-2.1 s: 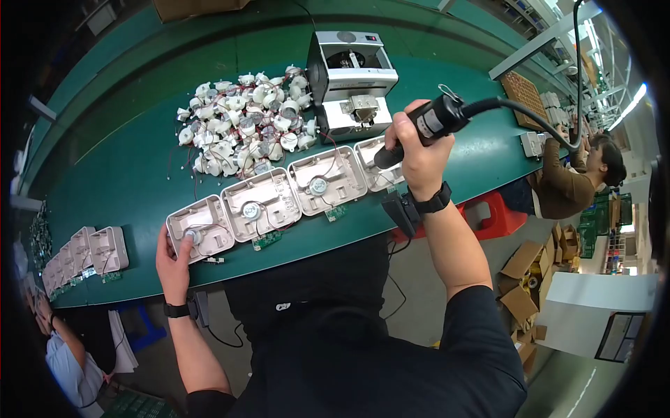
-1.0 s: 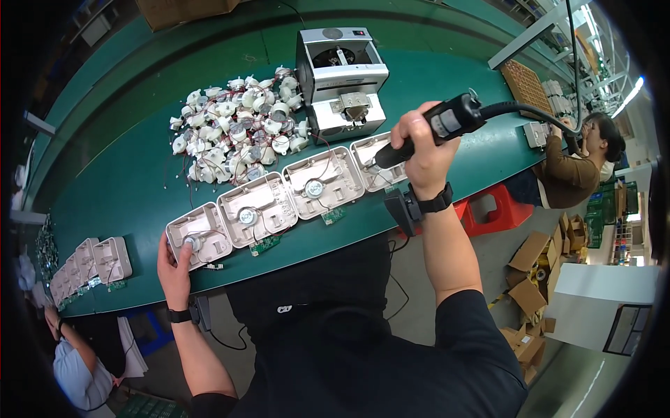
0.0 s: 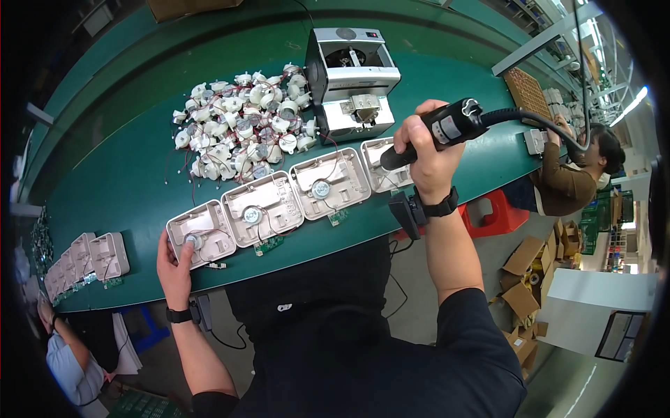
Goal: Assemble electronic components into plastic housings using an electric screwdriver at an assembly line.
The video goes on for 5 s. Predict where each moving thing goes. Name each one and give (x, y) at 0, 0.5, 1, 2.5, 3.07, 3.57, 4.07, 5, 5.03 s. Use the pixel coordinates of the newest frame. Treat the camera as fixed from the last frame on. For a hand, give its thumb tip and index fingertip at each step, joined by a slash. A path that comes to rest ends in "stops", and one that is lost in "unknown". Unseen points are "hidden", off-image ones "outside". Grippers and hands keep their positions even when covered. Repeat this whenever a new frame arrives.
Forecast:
black electric screwdriver: (434, 133) (440, 76) (436, 157) (448, 175) (432, 157) (427, 79) (411, 156) (416, 58) (421, 60)
white plastic housing with motor: (201, 233) (221, 223) (222, 222) (255, 215) (252, 211) (274, 192) (267, 179) (265, 168) (265, 168)
white plastic housing with motor: (263, 208) (287, 202) (289, 202) (321, 200) (313, 199) (322, 195) (293, 184) stops
white plastic housing with motor: (330, 183) (356, 181) (358, 182) (386, 188) (378, 188) (388, 171) hidden hidden hidden
white plastic housing with motor: (384, 164) (402, 155) hidden hidden hidden (458, 170) (450, 167) (429, 160) (429, 160)
left hand: (187, 242)/(168, 224) (207, 232)/(188, 213) (207, 230)/(190, 210) (243, 221)/(224, 193) (240, 216)/(222, 190) (266, 198)/(242, 171) (258, 186)/(235, 157) (256, 175)/(231, 147) (256, 175)/(231, 147)
right hand: (411, 119)/(420, 110) (417, 57)/(420, 55) (405, 147)/(416, 134) (425, 157)/(437, 142) (410, 141)/(420, 131) (399, 53)/(406, 49) (385, 137)/(399, 121) (396, 32)/(402, 27) (395, 35)/(402, 30)

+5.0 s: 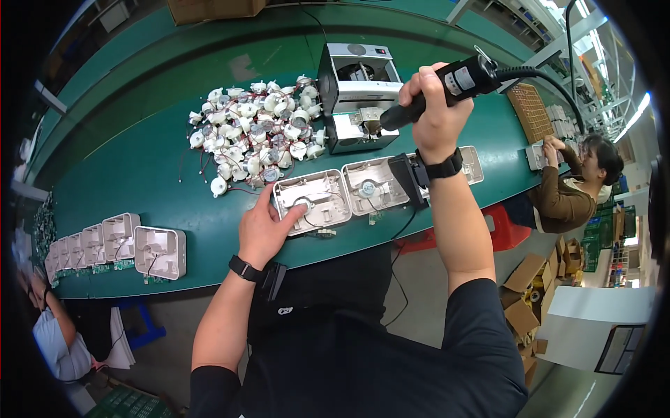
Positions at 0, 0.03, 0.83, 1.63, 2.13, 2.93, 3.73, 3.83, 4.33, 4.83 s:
black electric screwdriver: (442, 91) (445, 92) (415, 165) (443, 168) (398, 177) (446, 101) (378, 184) (378, 185) (417, 167) (457, 191)
white plastic housing with motor: (312, 202) (312, 201) (314, 203) (334, 204) (340, 204) (347, 202) (347, 203) (347, 204) (353, 204) (359, 207)
left hand: (303, 209)/(273, 186) (303, 209)/(273, 186) (307, 210)/(275, 189) (318, 214)/(293, 203) (331, 215)/(301, 194) (340, 242)/(309, 184) (345, 240)/(314, 185) (346, 239)/(315, 185) (349, 241)/(317, 186) (385, 278)/(369, 226)
right hand: (426, 73)/(428, 69) (426, 75)/(428, 71) (385, 158)/(396, 145) (418, 152)/(424, 136) (364, 175)/(376, 158) (428, 85)/(431, 79) (347, 186)/(358, 161) (345, 188)/(356, 163) (404, 153)/(403, 135) (427, 195)/(424, 182)

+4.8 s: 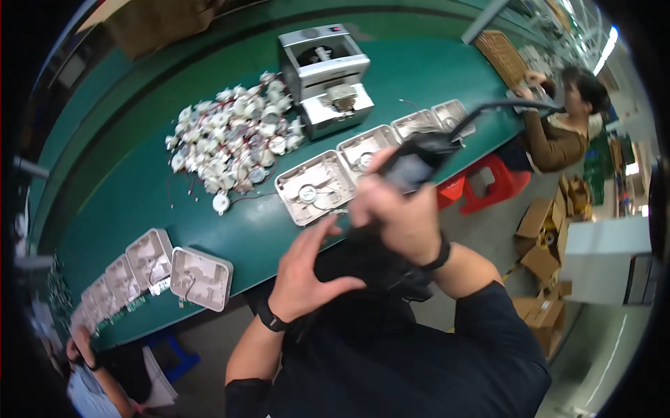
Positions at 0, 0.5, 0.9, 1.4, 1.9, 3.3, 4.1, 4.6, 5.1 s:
black electric screwdriver: (403, 178) (261, 244) (278, 225) (271, 181) (281, 187) (436, 85) (413, 100) (400, 110) (400, 110)
white plastic housing with motor: (315, 187) (315, 187) (341, 195) (363, 191) (415, 149) (437, 118) stops
white plastic housing with motor: (368, 152) (386, 159) (392, 163) (409, 157) (451, 125) hidden (475, 106) stops
white plastic housing with motor: (417, 127) (417, 127) (440, 138) (452, 133) (482, 111) (495, 109) stops
white plastic housing with motor: (452, 117) (452, 117) (472, 124) (481, 121) (508, 112) (521, 120) stops
white housing with green circuit board: (201, 278) (201, 278) (201, 278) (201, 278) (201, 278) (235, 304) (234, 249) (231, 257) (232, 255)
white housing with green circuit board: (122, 280) (122, 280) (122, 280) (122, 280) (122, 280) (122, 280) (122, 280) (122, 280) (157, 304)
white housing with green circuit board: (105, 296) (105, 296) (105, 296) (105, 296) (105, 296) (105, 296) (105, 296) (129, 314) (135, 312)
left hand: (350, 262)/(325, 214) (301, 288)/(291, 278) (308, 267)/(297, 262) (290, 223)/(276, 217) (291, 233)/(271, 216) (273, 335)/(248, 314) (271, 243)/(249, 231) (151, 301)/(141, 300) (153, 311)/(145, 305)
right hand: (366, 187)/(366, 170) (356, 192)/(381, 148) (375, 192)/(413, 145) (396, 182)/(426, 138) (440, 144)/(460, 113) (423, 89)/(422, 95) (413, 107)/(418, 90) (298, 260)/(294, 241) (263, 263)/(261, 242)

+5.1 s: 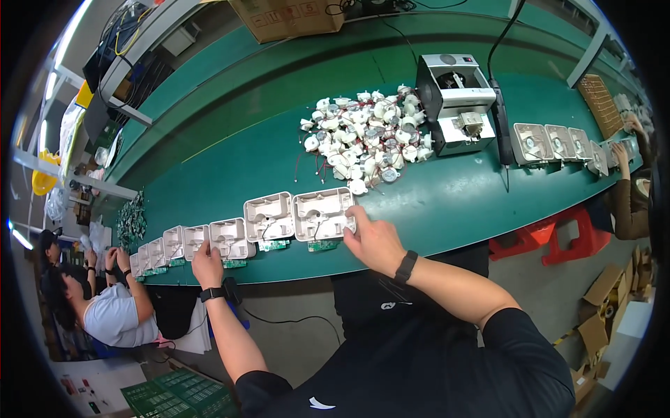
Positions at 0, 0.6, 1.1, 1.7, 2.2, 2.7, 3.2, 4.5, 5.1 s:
white housing with green circuit board: (323, 214) (325, 213) (375, 230) (469, 194) (464, 194) (467, 200) stops
white housing with green circuit board: (269, 217) (271, 220) (315, 233) (410, 208) stops
white housing with green circuit board: (230, 237) (230, 235) (264, 244) (348, 223) (347, 229) stops
white housing with green circuit board: (197, 241) (198, 242) (221, 248) (291, 230) (286, 234) (286, 234) (290, 239) (290, 246) (290, 246)
white housing with green circuit board: (174, 243) (174, 243) (193, 252) (243, 252) (240, 251) (224, 248) stops
left hand: (214, 248)/(208, 240) (215, 246)/(209, 239) (241, 254)/(234, 247) (294, 237)/(279, 229) (256, 244)/(249, 243) (252, 236)/(239, 228) (276, 244)/(263, 237) (315, 244)/(269, 227) (349, 193)/(361, 185)
right hand: (347, 231)/(352, 212) (354, 223)/(359, 191) (408, 245)/(410, 216) (495, 205)/(496, 188) (495, 204)/(494, 190) (494, 203)/(495, 191) (496, 209)/(497, 198) (494, 203)/(494, 194) (414, 176)/(394, 172)

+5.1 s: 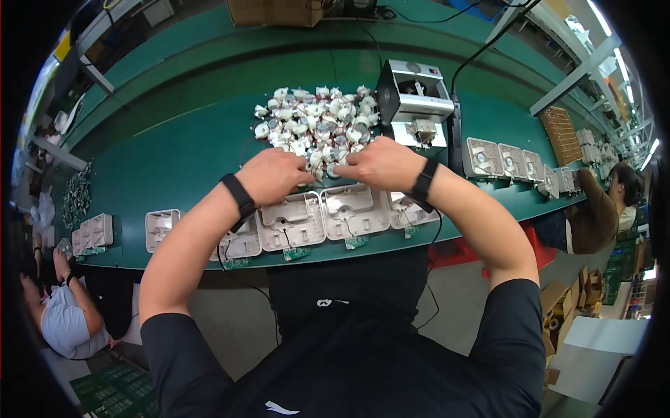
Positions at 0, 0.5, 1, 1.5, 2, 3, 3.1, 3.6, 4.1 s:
small white motor with wires: (306, 170) (308, 165) (220, 94) (285, 160) (295, 186) (315, 233) (328, 256) (354, 249) (352, 254)
small white motor with wires: (333, 170) (330, 169) (322, 121) (357, 54) (294, 160) hidden hidden hidden hidden
small white motor with wires: hidden hidden hidden (339, 177) (339, 177) (348, 167) (356, 218) (377, 243) (405, 238)
left hand: (296, 183)/(308, 177) (293, 175)/(298, 170) (227, 100)/(229, 90) (280, 124)/(298, 134) (283, 124)/(314, 129) (312, 193)/(333, 194) (335, 219)/(358, 216) (378, 256)/(378, 232) (375, 264)/(370, 233)
right hand: (363, 173)/(344, 167) (341, 167)/(328, 164) (327, 136)/(322, 118) (350, 62)/(357, 39) (324, 144)/(311, 121) (346, 179)/(341, 148) (358, 230)/(345, 203) (383, 260)/(383, 231) (410, 245)/(417, 227)

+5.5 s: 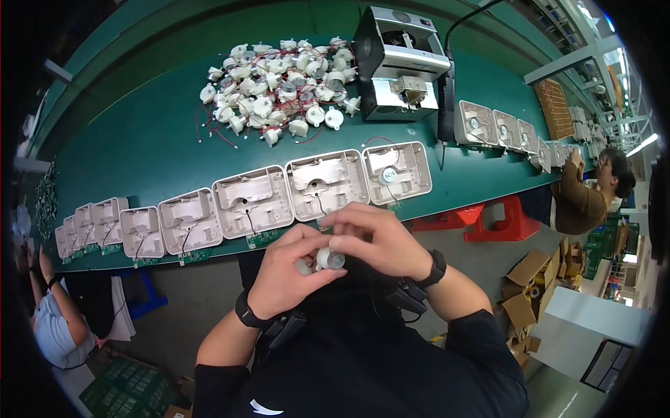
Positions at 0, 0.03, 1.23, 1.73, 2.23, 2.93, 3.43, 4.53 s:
small white motor with wires: (305, 265) (306, 267) (292, 273) (287, 269) (286, 271) (295, 272) (240, 208) (233, 226)
small white motor with wires: (330, 259) (331, 260) (315, 191) (314, 190) (317, 192) (311, 191) stops
small white motor with wires: (334, 118) (334, 118) (334, 118) (334, 118) (334, 118) (334, 118) (334, 118) (322, 87)
left hand: (338, 271)/(333, 240) (339, 273)/(334, 242) (292, 271)/(306, 262) (297, 282)/(305, 252) (285, 278)/(296, 245) (302, 281)/(298, 257) (245, 216)/(235, 200) (272, 221)/(254, 183)
right hand: (338, 249)/(331, 229) (335, 248)/(328, 230) (332, 199)/(321, 191) (358, 206)/(340, 186) (325, 198)/(311, 173) (309, 263)/(310, 262) (312, 239)/(302, 205) (332, 101)/(333, 72)

